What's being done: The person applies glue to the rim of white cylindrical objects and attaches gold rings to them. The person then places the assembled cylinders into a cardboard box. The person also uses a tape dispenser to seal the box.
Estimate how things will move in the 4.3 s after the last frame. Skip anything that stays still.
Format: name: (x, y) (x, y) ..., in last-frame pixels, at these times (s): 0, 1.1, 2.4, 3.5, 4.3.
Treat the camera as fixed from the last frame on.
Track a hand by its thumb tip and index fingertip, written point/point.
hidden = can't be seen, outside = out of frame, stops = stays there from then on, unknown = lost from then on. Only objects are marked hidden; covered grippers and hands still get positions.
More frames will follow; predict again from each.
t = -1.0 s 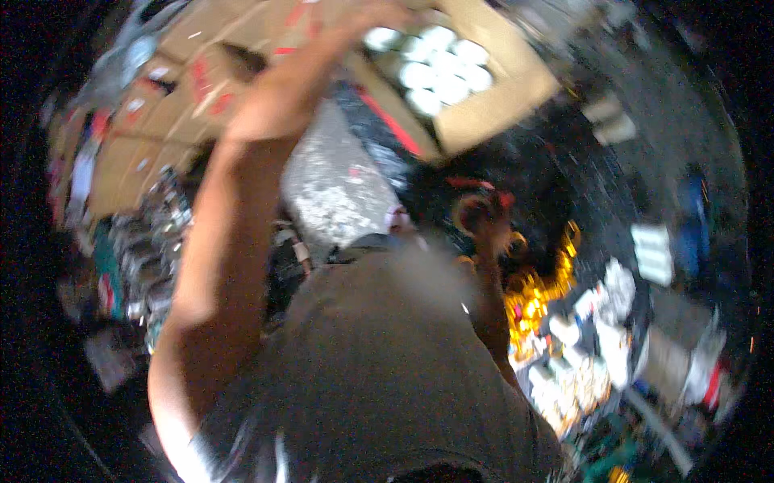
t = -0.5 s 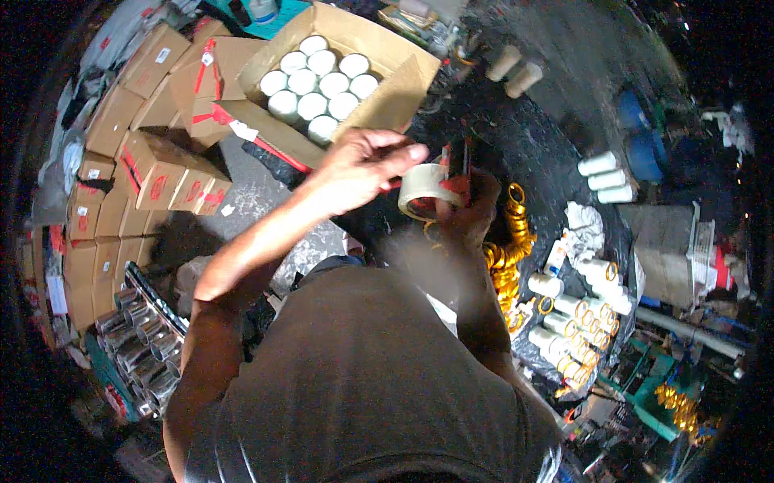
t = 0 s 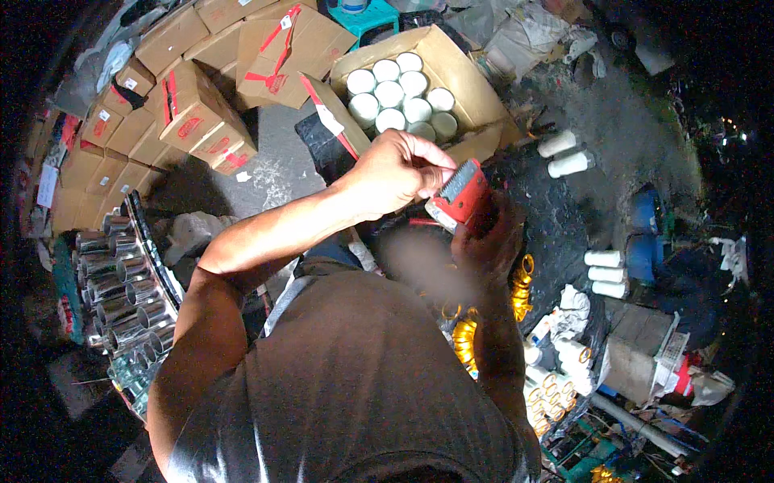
red tape dispenser with tape roll: (457, 197) (412, 3) (412, 7) (428, 68) (503, 140)
cardboard box of white cylinders: (409, 106) (409, 106) (409, 106) (399, 106) (391, 98)
left hand: (446, 181)/(454, 174) outside (381, 10)/(376, 8) (384, 92)/(385, 102) (390, 106)/(392, 109)
right hand: (473, 210)/(497, 193) (416, 8)/outside (408, 19)/outside (417, 51)/(411, 45) (501, 128)/(503, 124)

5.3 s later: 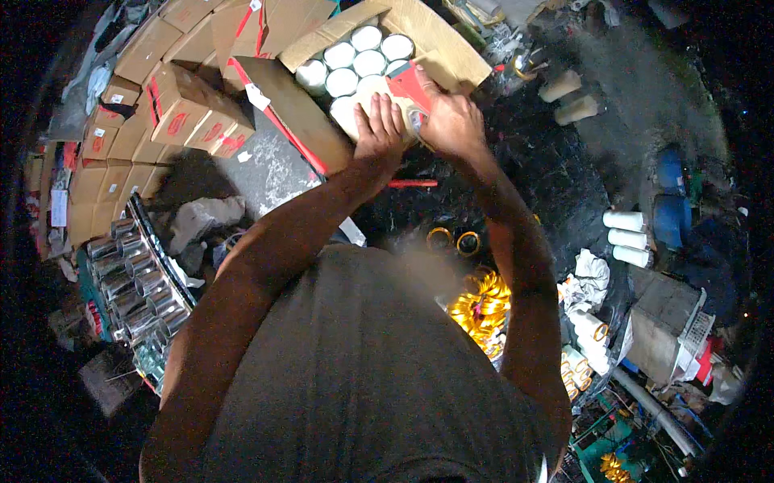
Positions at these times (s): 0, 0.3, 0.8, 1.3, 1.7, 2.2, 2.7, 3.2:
red tape dispenser with tape roll: (411, 94) (432, 125) (448, 168) (443, 174) (433, 175) (462, 185) stops
cardboard box of white cylinders: (360, 82) (365, 88) (362, 98) (365, 94) (373, 89) (372, 82) (375, 69) (398, 80)
left hand: (405, 133)/(388, 102) (398, 127)/(372, 94) (381, 122)/(371, 92) (400, 135)/(426, 119) (428, 127)/(433, 120) (442, 172)/(448, 169) (271, 78)/(255, 37) (334, 58)/(337, 30)
right hand: (416, 114)/(422, 69) (428, 142)/(438, 105) (447, 182)/(452, 155) (441, 184)/(446, 160) (422, 151)/(419, 142) (460, 179)/(476, 168) (344, 173)/(360, 123) (349, 145)/(385, 110)

